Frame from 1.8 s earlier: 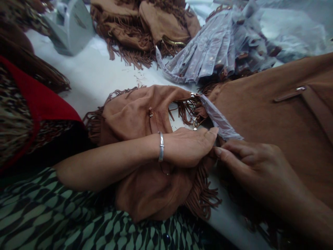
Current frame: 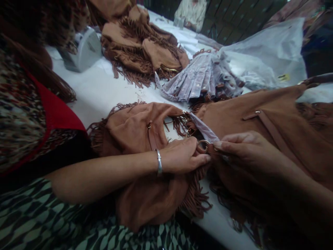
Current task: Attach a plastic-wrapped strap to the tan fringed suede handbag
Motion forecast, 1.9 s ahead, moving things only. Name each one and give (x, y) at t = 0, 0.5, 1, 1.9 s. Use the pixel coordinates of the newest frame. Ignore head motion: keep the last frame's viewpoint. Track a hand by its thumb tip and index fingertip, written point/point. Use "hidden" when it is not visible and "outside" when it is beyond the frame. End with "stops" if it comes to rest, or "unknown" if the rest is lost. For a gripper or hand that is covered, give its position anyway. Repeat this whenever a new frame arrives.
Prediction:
metal ring: (203, 147) (209, 161) (203, 152) (210, 155)
left hand: (210, 157)/(200, 150) (207, 172)/(201, 166) (209, 157)/(196, 157) (209, 174)/(203, 162)

